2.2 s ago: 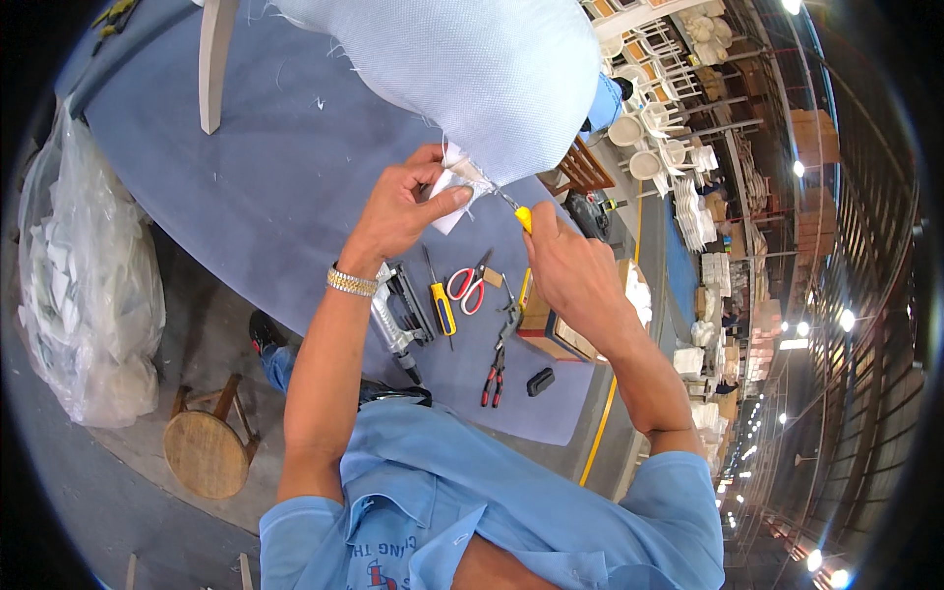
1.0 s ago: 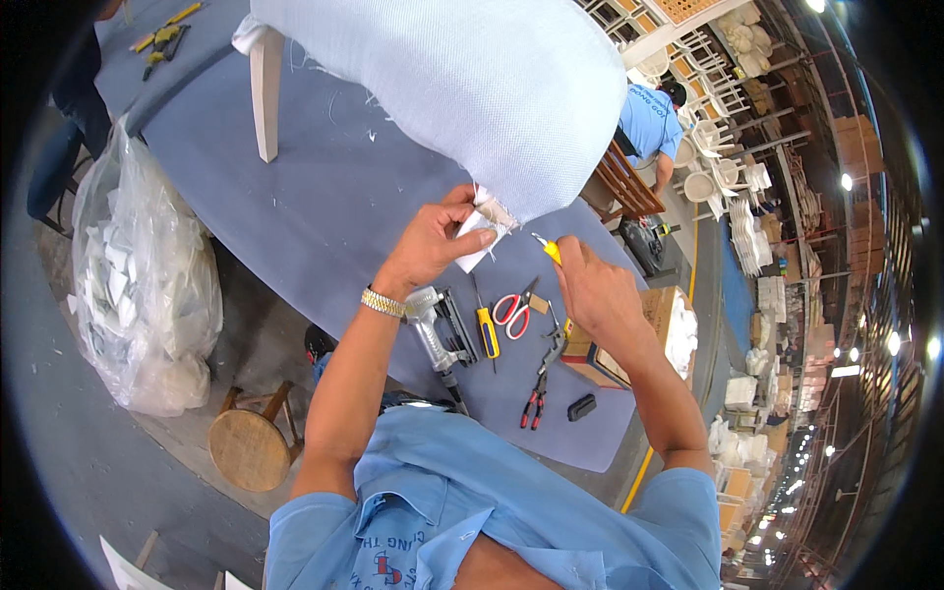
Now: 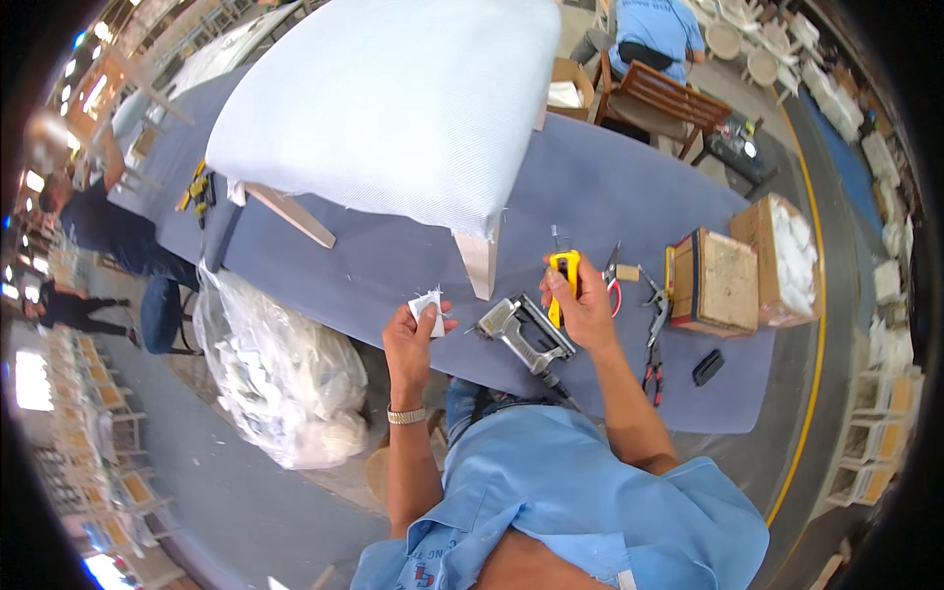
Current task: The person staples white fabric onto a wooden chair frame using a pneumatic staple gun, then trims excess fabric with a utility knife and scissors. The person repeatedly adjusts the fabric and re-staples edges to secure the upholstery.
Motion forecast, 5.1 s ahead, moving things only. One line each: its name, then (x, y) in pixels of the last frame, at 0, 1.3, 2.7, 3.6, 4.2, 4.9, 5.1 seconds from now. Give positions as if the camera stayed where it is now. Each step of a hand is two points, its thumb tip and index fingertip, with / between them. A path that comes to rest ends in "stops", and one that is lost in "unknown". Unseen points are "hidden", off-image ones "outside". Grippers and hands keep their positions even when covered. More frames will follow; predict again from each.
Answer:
wooden chair with white upholstered seat and cane back: (391, 111) (391, 111) (326, 132) (352, 140) (353, 117) (362, 113) (367, 115)
yellow utility knife: (561, 280) (613, 342) (622, 348) stops
red and white scissors: (612, 286) (612, 286) (612, 286) (612, 286) (612, 288) (373, 350) (368, 334)
white fabric scrap: (428, 313) (217, 387) hidden hidden hidden hidden hidden
left hand: (429, 305)/(433, 299) (236, 376)/(235, 380) (229, 294)/(239, 274) (319, 246)/(342, 225) (318, 235)/(345, 199) (379, 227)/(385, 184) (381, 225)/(390, 189)
right hand: (548, 275)/(545, 268) (612, 313)/(631, 303) (532, 97)/(527, 109) (648, 342)/(663, 334) (609, 289)/(627, 280) (347, 347)/(389, 311) (345, 321)/(384, 287)

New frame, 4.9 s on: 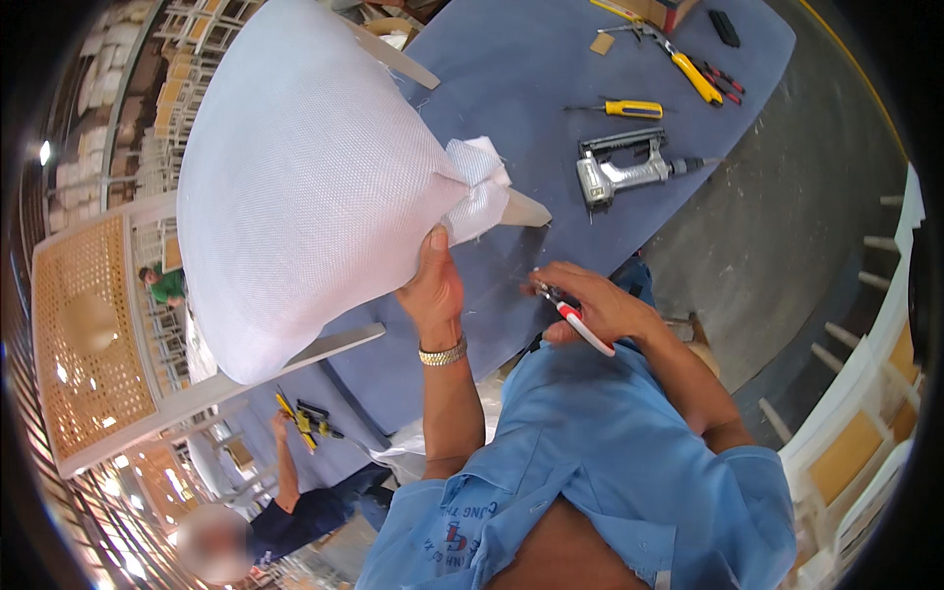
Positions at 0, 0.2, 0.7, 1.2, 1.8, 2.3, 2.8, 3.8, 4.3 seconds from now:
wooden chair with white upholstered seat and cane back: (302, 192) (306, 181) (308, 181) (307, 182) (342, 144) (361, 145) (328, 148) (311, 151) (311, 158)
red and white scissors: (568, 313) (547, 306) (519, 283) (562, 285) (634, 97) stops
silver pneumatic staple gun: (624, 168) (624, 168) (624, 168) (624, 168) (624, 168) (627, 164) (654, 219) (506, 231) (576, 214)
left hand: (437, 232)/(395, 206) (436, 227)/(403, 203) (443, 231)/(413, 203) (440, 231)/(415, 205) (521, 156)/(513, 132) (514, 152)/(505, 134) (480, 135)/(471, 111) (473, 134)/(470, 107) (469, 129)/(464, 104)
right hand: (544, 344)/(532, 277) (516, 329)/(504, 268) (490, 308)/(493, 261) (535, 300)/(542, 263) (640, 132)/(651, 117) (634, 151)/(633, 171) (665, 209)/(636, 169) (501, 198)/(497, 171) (533, 209)/(551, 176)

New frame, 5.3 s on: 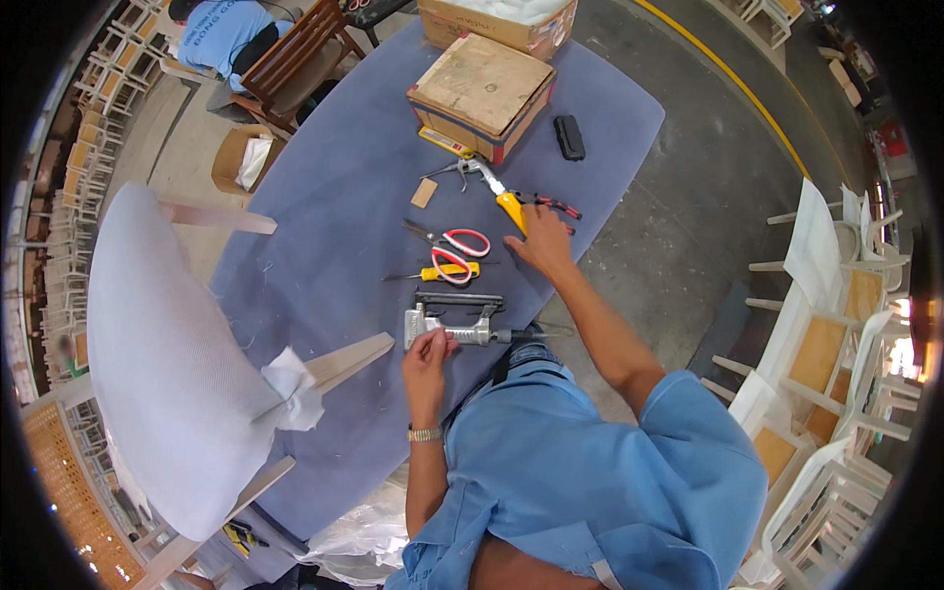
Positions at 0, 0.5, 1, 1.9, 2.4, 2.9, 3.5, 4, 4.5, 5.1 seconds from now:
yellow utility knife: (512, 208) (476, 263) (439, 345) (587, 452) (651, 371) (696, 370) (630, 389) (513, 375) (376, 375) (298, 415)
red and black pliers: (553, 206) (535, 202) (484, 287) (578, 409) (641, 286) (629, 175) (558, 216) (539, 248) (509, 297) (509, 297)
left hand: (438, 337)/(443, 332) (469, 257)/(481, 255) (430, 339)/(449, 334) (577, 447)/(581, 430) (639, 372)/(640, 357) (685, 375)/(682, 365) (626, 389)/(630, 384) (516, 375)/(466, 373) (298, 407)/(291, 391) (283, 390)/(288, 382)
right hand: (511, 236)/(525, 213) (539, 220)/(550, 193) (502, 299)/(473, 278) (593, 408)/(565, 408) (658, 292)/(645, 291) (631, 181)/(625, 178) (573, 234)/(564, 227) (499, 341)/(474, 344) (382, 356)/(319, 344) (309, 391)/(280, 396)

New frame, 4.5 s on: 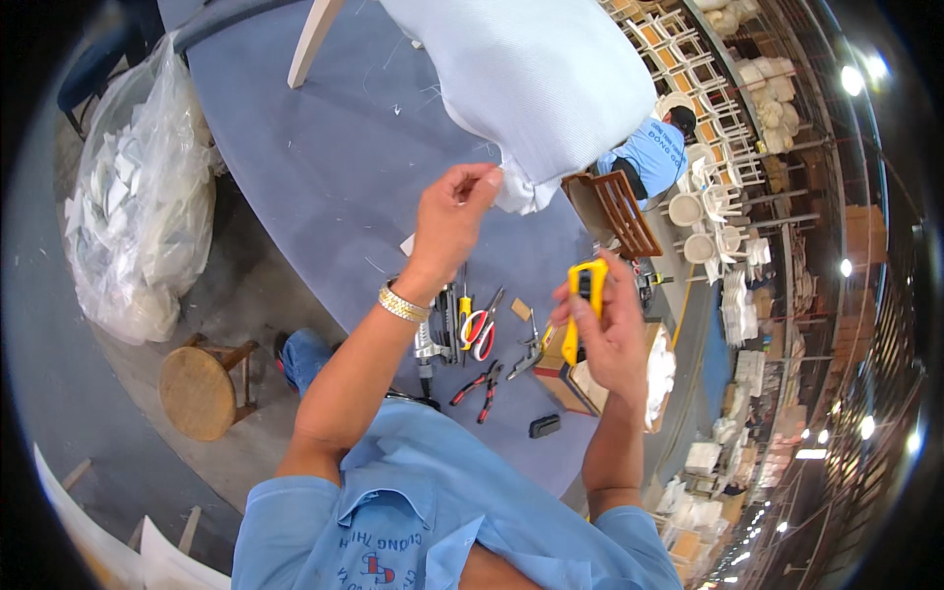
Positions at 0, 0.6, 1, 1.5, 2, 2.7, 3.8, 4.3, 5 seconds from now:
yellow utility knife: (583, 299) (557, 209) (552, 207) (557, 216) (566, 229) (515, 238) (405, 162) (394, 156) (386, 143)
white fabric scrap: (524, 189) (519, 191) (519, 192) (521, 196) (519, 201) (513, 197) (332, 164) stops
left hand: (495, 178)/(492, 170) (521, 176)/(516, 181) (520, 178)/(513, 182) (517, 182)/(509, 185) (509, 198)/(502, 198) (507, 194)/(500, 180) (338, 147)/(327, 147) stops
right hand: (572, 300)/(586, 252) (553, 221)/(560, 193) (552, 224)/(558, 201) (560, 238)/(560, 207) (572, 253)/(573, 222) (534, 212)/(519, 191) (407, 187)/(415, 152) (402, 175)/(420, 155) (406, 155)/(414, 139)

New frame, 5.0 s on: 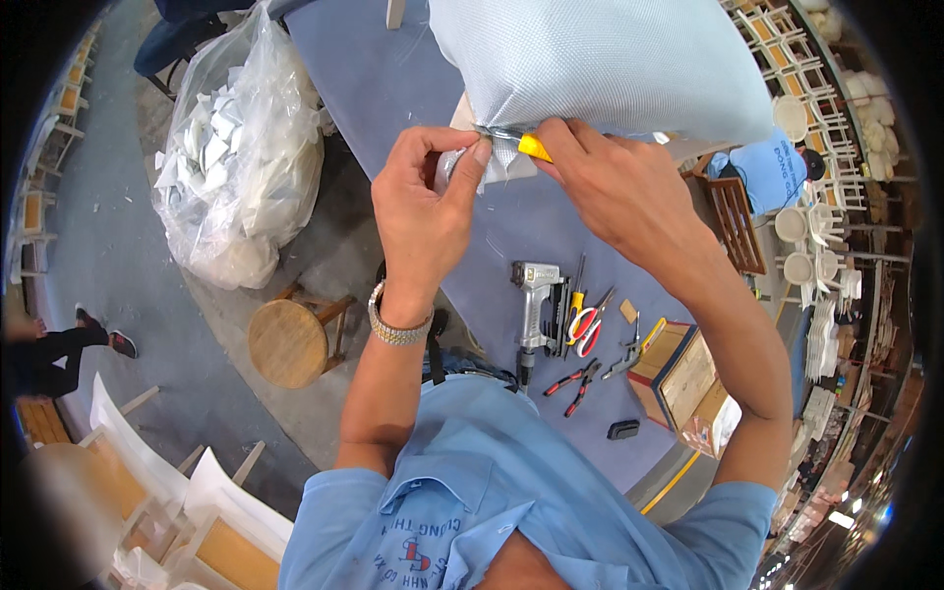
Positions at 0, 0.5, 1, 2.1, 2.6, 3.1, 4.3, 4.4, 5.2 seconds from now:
wooden chair with white upholstered seat and cane back: (597, 66) (597, 66) (597, 66) (597, 66) (597, 66) (597, 66) (597, 66) (597, 66) outside
yellow utility knife: (534, 146) (546, 154) (544, 148) (568, 144) (600, 172) (535, 151) (631, 330) (632, 330) (633, 339)
white fabric scrap: (469, 159) (473, 165) (478, 163) (484, 166) (482, 162) (479, 177) (408, 303) (399, 305) hidden
left hand: (487, 147)/(471, 146) (496, 148)/(477, 152) (487, 156)/(476, 152) (491, 162)/(479, 160) (485, 159)/(474, 144) (490, 164)/(487, 149) (408, 290)/(401, 289) (397, 298)/(391, 298) (214, 67)/(198, 77)
right hand: (554, 163)/(565, 147) (562, 170)/(573, 142) (589, 163)/(581, 143) (614, 160)/(603, 136) (628, 191)/(629, 174) (578, 168)/(578, 149) (622, 328)/(628, 324) (621, 338)/(628, 333) (536, 242)/(541, 224)

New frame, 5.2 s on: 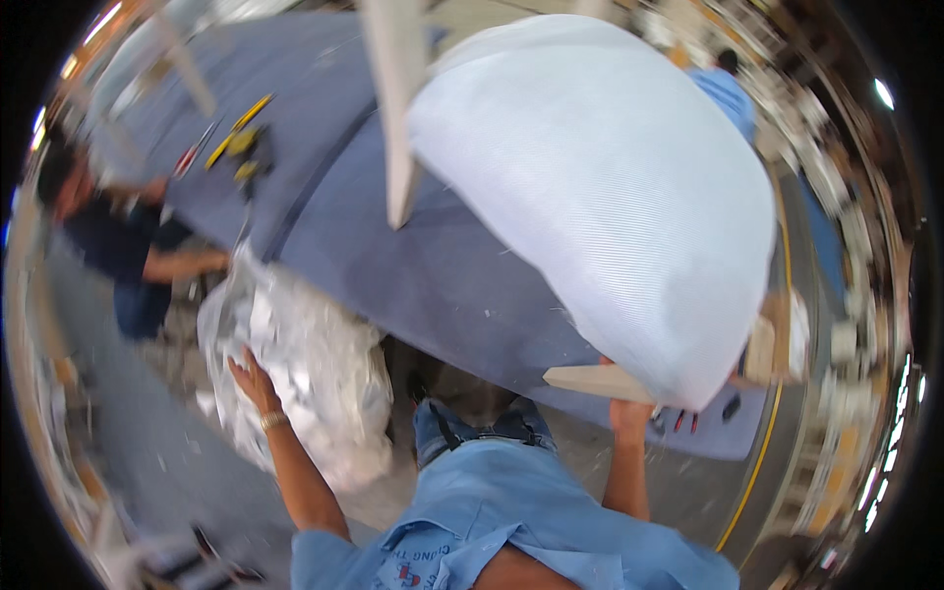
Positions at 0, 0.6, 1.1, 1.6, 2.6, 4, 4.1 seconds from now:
wooden chair with white upholstered seat and cane back: (612, 199) (642, 172) (696, 238) (744, 180) (775, 203) (695, 252) (704, 261)
silver pneumatic staple gun: (648, 385) (648, 385) (648, 385) (648, 385) hidden (637, 379) (669, 389)
left hand: (247, 346)/(229, 356) (353, 10)/(421, 27) (308, 215)/(405, 136) outside (722, 109)/(722, 97) (753, 266)/(758, 233) (754, 281)/(765, 240)
right hand: (649, 372)/(639, 351) (634, 359)/(639, 345) (670, 381)/(672, 368) (797, 356)/(787, 325) (772, 257)/(746, 261) (615, 393)/(653, 370) (643, 390)/(693, 372)

